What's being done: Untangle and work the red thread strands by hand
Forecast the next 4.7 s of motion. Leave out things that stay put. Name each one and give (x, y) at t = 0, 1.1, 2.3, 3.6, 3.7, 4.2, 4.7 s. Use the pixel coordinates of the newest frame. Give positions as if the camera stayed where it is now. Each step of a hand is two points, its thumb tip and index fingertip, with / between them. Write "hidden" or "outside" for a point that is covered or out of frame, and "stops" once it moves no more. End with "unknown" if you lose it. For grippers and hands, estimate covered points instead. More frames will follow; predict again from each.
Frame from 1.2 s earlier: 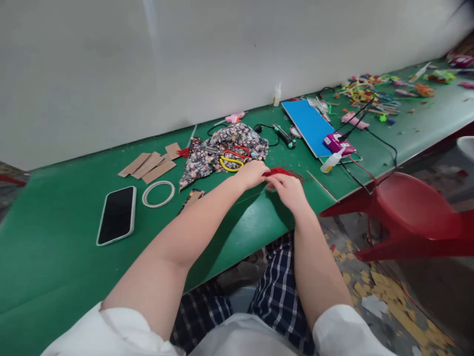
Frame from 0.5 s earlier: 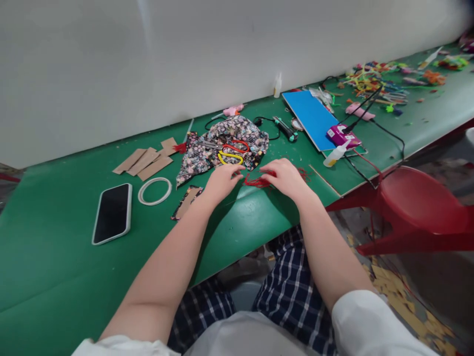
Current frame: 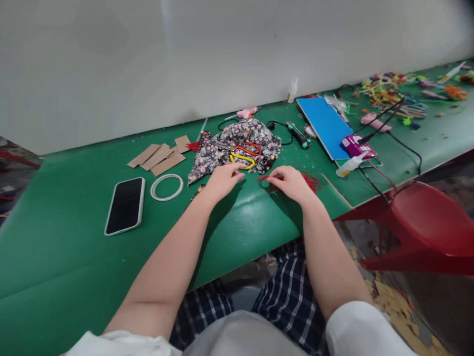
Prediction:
tangled red thread: (302, 183) (284, 179) (292, 181) (268, 186) (273, 185) (269, 178) (259, 187)
left hand: (243, 174)/(247, 171) (254, 185)/(257, 186) (253, 164)/(254, 166) (255, 172)/(255, 165) (254, 174)/(254, 164) (257, 175)/(257, 164) (258, 170)/(260, 175)
right hand: (268, 179)/(270, 182) (288, 155)/(290, 152) (257, 179)/(251, 165) (269, 173)/(267, 167) (277, 172)/(276, 166) (259, 194)/(255, 200) (263, 179)/(259, 180)

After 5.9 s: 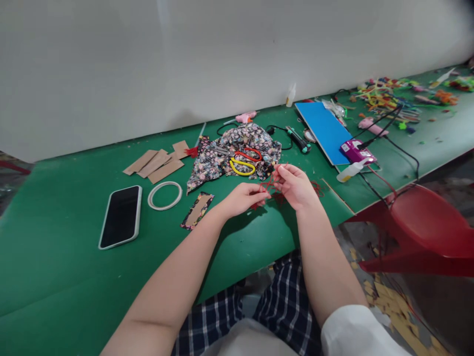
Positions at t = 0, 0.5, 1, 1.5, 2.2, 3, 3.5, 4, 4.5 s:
tangled red thread: (272, 192) (265, 199) stops
left hand: (272, 195)/(267, 202) (256, 172)/(260, 176) (268, 183)/(266, 187) (268, 189)/(269, 191) (267, 194)/(268, 196) (264, 176)/(269, 169) (265, 175)/(263, 176) (263, 175)/(264, 176) (267, 179)/(264, 181)
right hand: (278, 167)/(276, 168) (262, 176)/(264, 178) (265, 173)/(265, 173) (269, 170)/(265, 170) (275, 166)/(271, 165) (266, 173)/(267, 169) (266, 172)/(266, 166) (265, 172)/(264, 170) (264, 174)/(263, 172)

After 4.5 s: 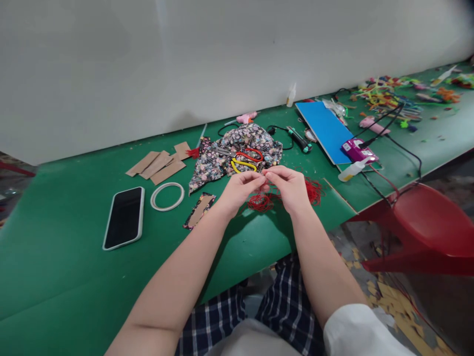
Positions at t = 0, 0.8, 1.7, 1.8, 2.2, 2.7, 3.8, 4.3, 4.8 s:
tangled red thread: (264, 200) (264, 200) (265, 200) (265, 200) (265, 201) (265, 202) (267, 198) (274, 195) (266, 199)
left hand: (268, 179)/(265, 181) (268, 178)/(269, 180) (266, 176)/(267, 179) (266, 175)/(266, 180) (267, 178)/(267, 183) (267, 185)/(265, 190) (266, 181)/(264, 179) (261, 184)/(259, 183) (268, 176)/(269, 166)
right hand: (266, 174)/(264, 172) (266, 174)/(265, 174) (268, 173)/(267, 170) (267, 174)/(267, 172) (266, 175)/(265, 173) (266, 180)/(266, 180) (274, 168)/(273, 171) (283, 163)/(283, 165) (271, 171)/(270, 174)

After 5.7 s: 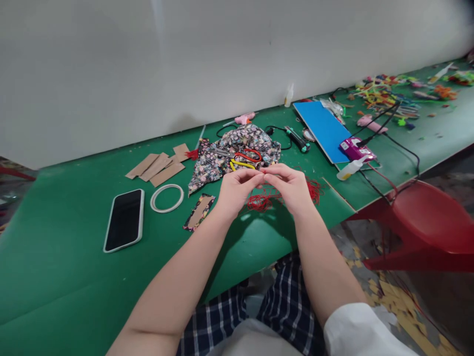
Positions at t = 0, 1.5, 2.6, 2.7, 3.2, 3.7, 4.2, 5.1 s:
left hand: (267, 176)/(264, 176) (260, 169)/(257, 170) (265, 171)/(262, 172) (264, 170)/(261, 170) (263, 171)/(263, 171) (257, 169)/(258, 168) (263, 176)/(264, 173) (260, 168)/(258, 167)
right hand: (264, 177)/(263, 172) (263, 175)/(264, 180) (261, 174)/(261, 175) (262, 176)/(260, 173) (264, 177)/(262, 173) (264, 176)/(261, 175) (264, 177)/(262, 179) (267, 179)/(266, 182)

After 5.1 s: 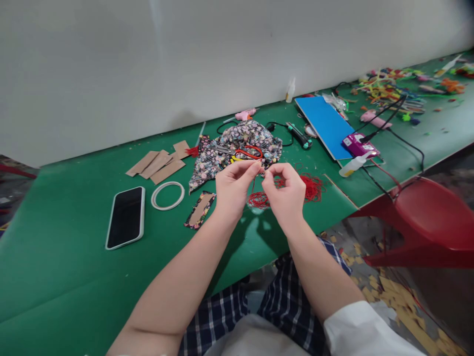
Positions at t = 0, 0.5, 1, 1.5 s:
right hand: (268, 175)/(267, 178) (267, 171)/(260, 167) (266, 174)/(262, 174) (266, 176)/(262, 169)

